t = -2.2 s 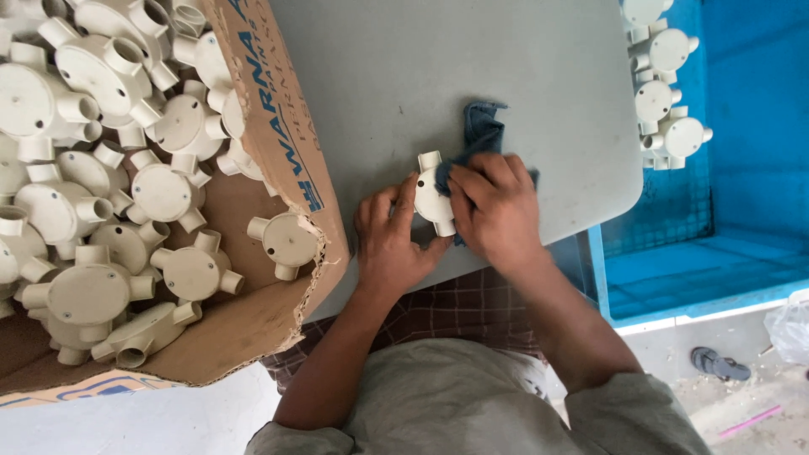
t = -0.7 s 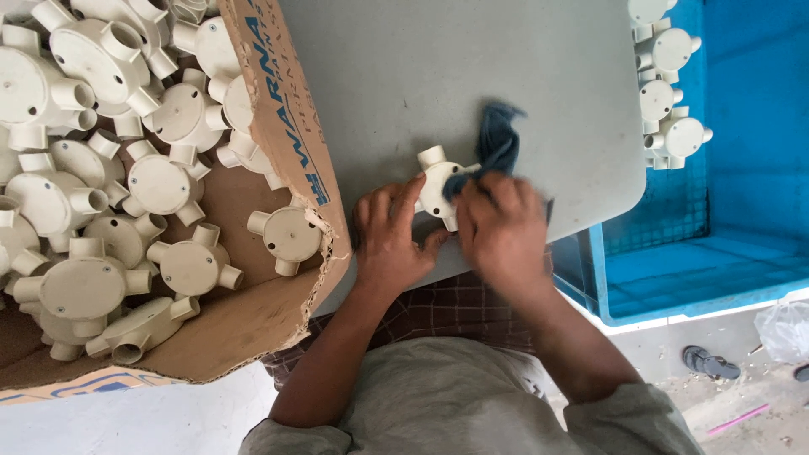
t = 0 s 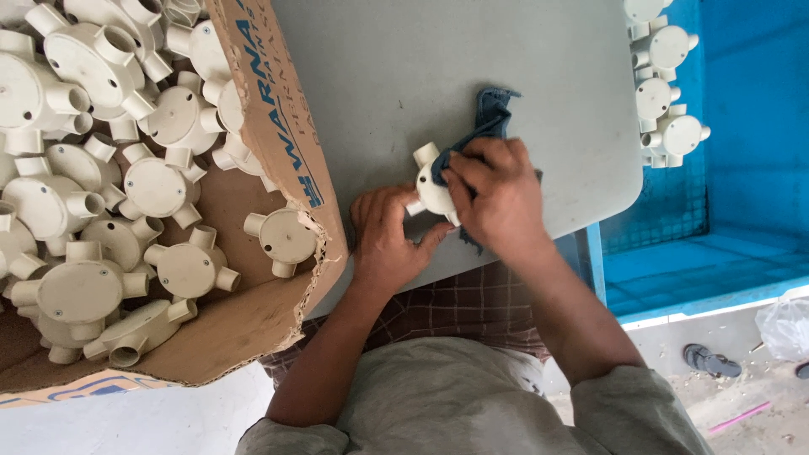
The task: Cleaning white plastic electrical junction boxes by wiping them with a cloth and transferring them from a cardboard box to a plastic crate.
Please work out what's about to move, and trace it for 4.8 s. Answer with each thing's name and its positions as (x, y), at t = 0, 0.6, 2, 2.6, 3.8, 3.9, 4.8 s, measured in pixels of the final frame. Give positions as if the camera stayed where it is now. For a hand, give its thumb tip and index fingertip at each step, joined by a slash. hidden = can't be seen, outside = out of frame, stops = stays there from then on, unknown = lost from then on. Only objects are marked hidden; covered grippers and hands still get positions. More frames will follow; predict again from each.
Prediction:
white plastic junction box: (440, 187) (435, 195) (425, 197) (421, 194) (414, 187) (408, 187) (414, 182)
dark blue cloth: (483, 139) (481, 182) (471, 182) (477, 164) (453, 163) (451, 158) (458, 175)
left hand: (451, 227)/(420, 196) (444, 219)/(425, 174) (453, 235)/(410, 172) (430, 234)/(424, 173) (439, 221)/(425, 178) (449, 225)/(423, 176) (435, 219)/(433, 187)
right hand: (449, 169)/(452, 162) (466, 213)/(464, 204) (454, 220)/(457, 219) (463, 199)/(456, 193) (449, 180)/(444, 174) (444, 191)/(438, 187) (460, 182)/(462, 167)

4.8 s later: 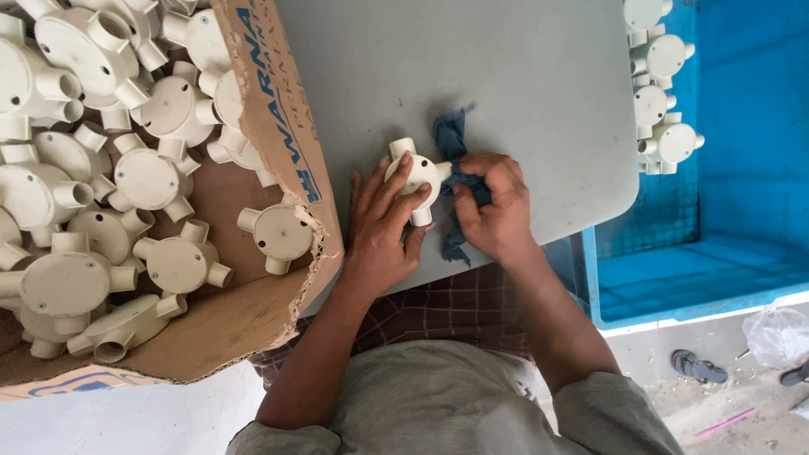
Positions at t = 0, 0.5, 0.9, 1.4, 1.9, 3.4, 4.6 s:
white plastic junction box: (413, 181) (413, 183) (412, 183) (411, 186) (415, 188) (421, 199) (440, 189)
left hand: (433, 219)/(432, 186) (429, 214)/(431, 192) (423, 207)/(425, 185) (444, 224)/(421, 186) (437, 223)/(433, 182) (440, 229)/(420, 179) (447, 217)/(423, 169)
right hand: (460, 182)/(461, 167) (447, 193)/(438, 171) (441, 195)/(438, 179) (444, 202)/(443, 189) (454, 201)/(447, 191) (477, 214)/(472, 190) (458, 207)/(451, 188)

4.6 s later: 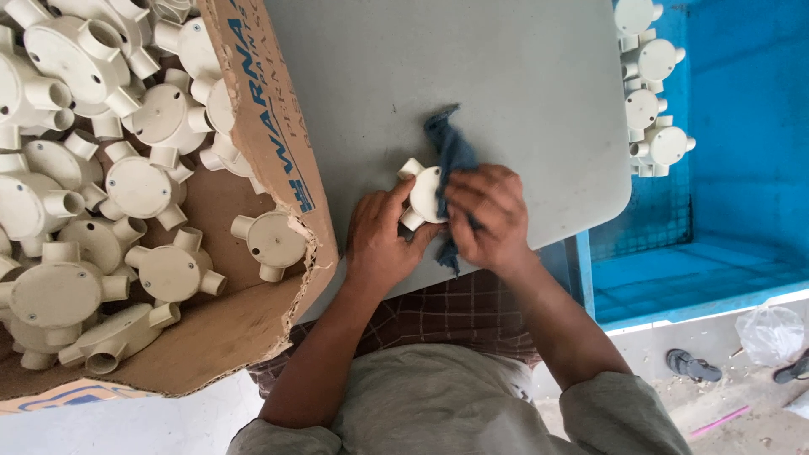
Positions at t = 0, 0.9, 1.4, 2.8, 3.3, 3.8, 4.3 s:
white plastic junction box: (434, 195) (427, 191) (422, 189) (413, 188) (408, 178) (416, 187) (418, 174)
dark blue cloth: (454, 171) (452, 171) (463, 176) (464, 165) (463, 161) (460, 149) (458, 153)
left hand: (442, 222)/(417, 174) (443, 223)/(406, 180) (435, 215)/(414, 171) (430, 221)/(402, 169) (434, 217)/(393, 166) (436, 227)/(404, 171) (433, 216)/(405, 165)
right hand: (452, 213)/(444, 194) (446, 223)/(433, 210) (440, 218)/(433, 206) (466, 181)/(465, 181) (459, 188)/(456, 179) (453, 192)/(443, 170) (441, 207)/(444, 188)

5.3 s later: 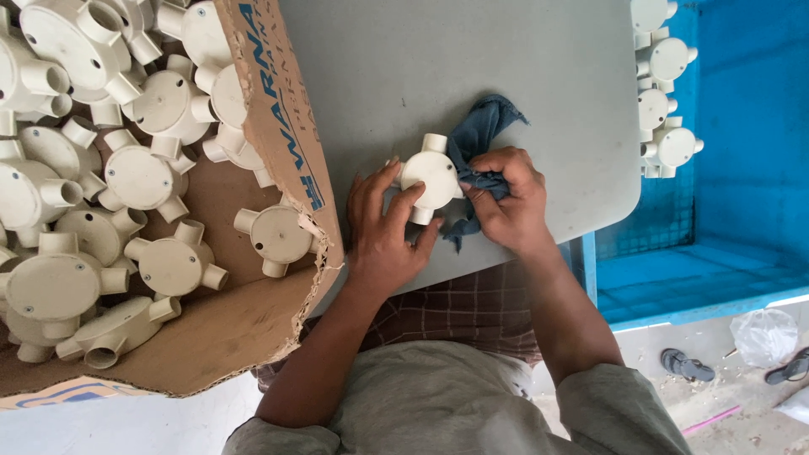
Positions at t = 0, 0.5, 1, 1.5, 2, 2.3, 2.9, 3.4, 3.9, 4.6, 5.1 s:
dark blue cloth: (473, 154) (475, 165) (471, 156) (471, 157) (469, 157) (478, 162) (471, 163) (462, 196) (468, 178) (463, 167) (457, 163)
left hand: (438, 216)/(423, 186) (436, 215)/(422, 171) (426, 201)/(425, 174) (431, 210)/(428, 178) (431, 211)/(430, 183) (435, 214)/(431, 184) (441, 215)/(427, 177) (434, 209)/(429, 175) (426, 205)/(424, 184) (423, 208)/(422, 186) (423, 211)/(424, 190)
right hand: (466, 179)/(476, 173) (450, 217)/(437, 209) (447, 212)/(441, 204) (465, 189)/(465, 164) (456, 187)/(455, 183) (471, 193)/(482, 174) (458, 193)/(460, 185) (454, 249)/(452, 238) (457, 224)/(454, 221) (456, 207)/(449, 198) (447, 201)/(449, 196)

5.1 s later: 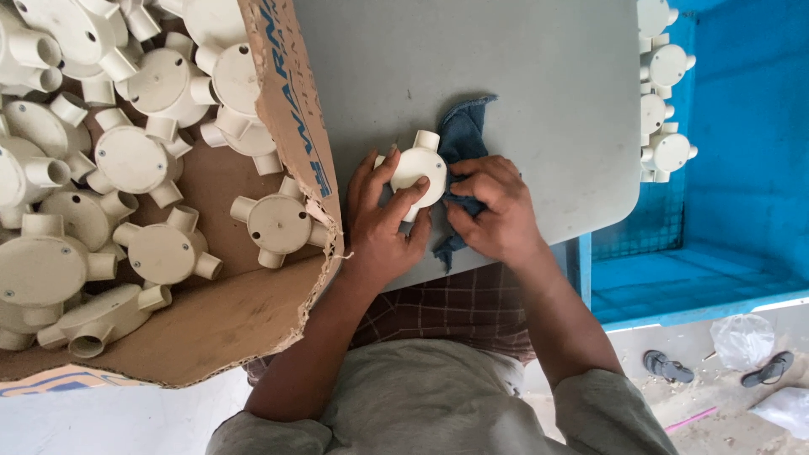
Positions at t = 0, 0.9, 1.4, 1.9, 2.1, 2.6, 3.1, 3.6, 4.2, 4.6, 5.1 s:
white plastic junction box: (418, 177) (418, 175) (414, 176) (415, 172) (417, 173) (413, 186) (546, 201) outside outside (720, 190) (664, 181)
dark blue cloth: (460, 158) (459, 154) (454, 145) (460, 152) (455, 146) (464, 163) (495, 129) stops
left hand: (425, 206)/(427, 184) (427, 200)/(425, 181) (426, 199)/(426, 181) (428, 197)/(426, 177) (428, 199)/(429, 178) (428, 210)/(419, 191) (536, 224)/(537, 185) (791, 249)/outside (766, 202)/outside (689, 200)/(713, 182) (632, 194)/(634, 192)
right hand: (449, 196)/(452, 191) (459, 204)/(459, 197) (449, 177)/(442, 175) (437, 204)/(427, 203) (447, 175)/(442, 172) (465, 158)/(463, 160) (572, 238)/(605, 180) outside outside (687, 221)/(696, 213) (644, 207)/(647, 203)

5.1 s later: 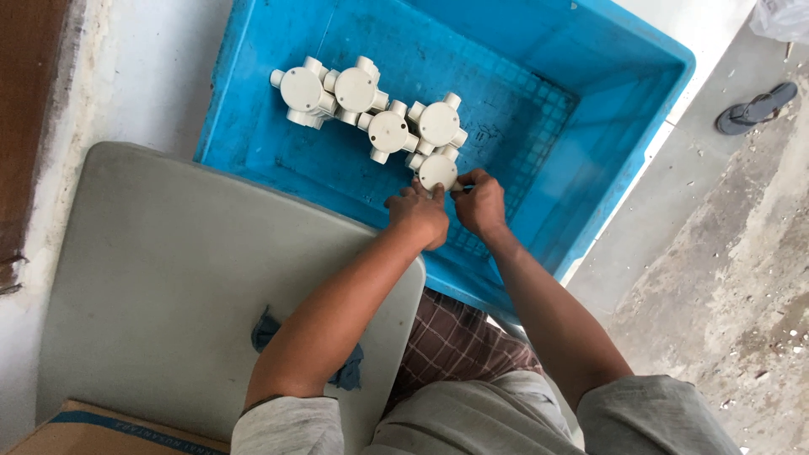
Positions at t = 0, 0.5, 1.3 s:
left hand: (428, 214)/(440, 189) (436, 204)/(432, 187) (444, 245)/(435, 218)
right hand: (457, 193)/(459, 181) (453, 186)/(456, 177) (461, 187)/(469, 166)

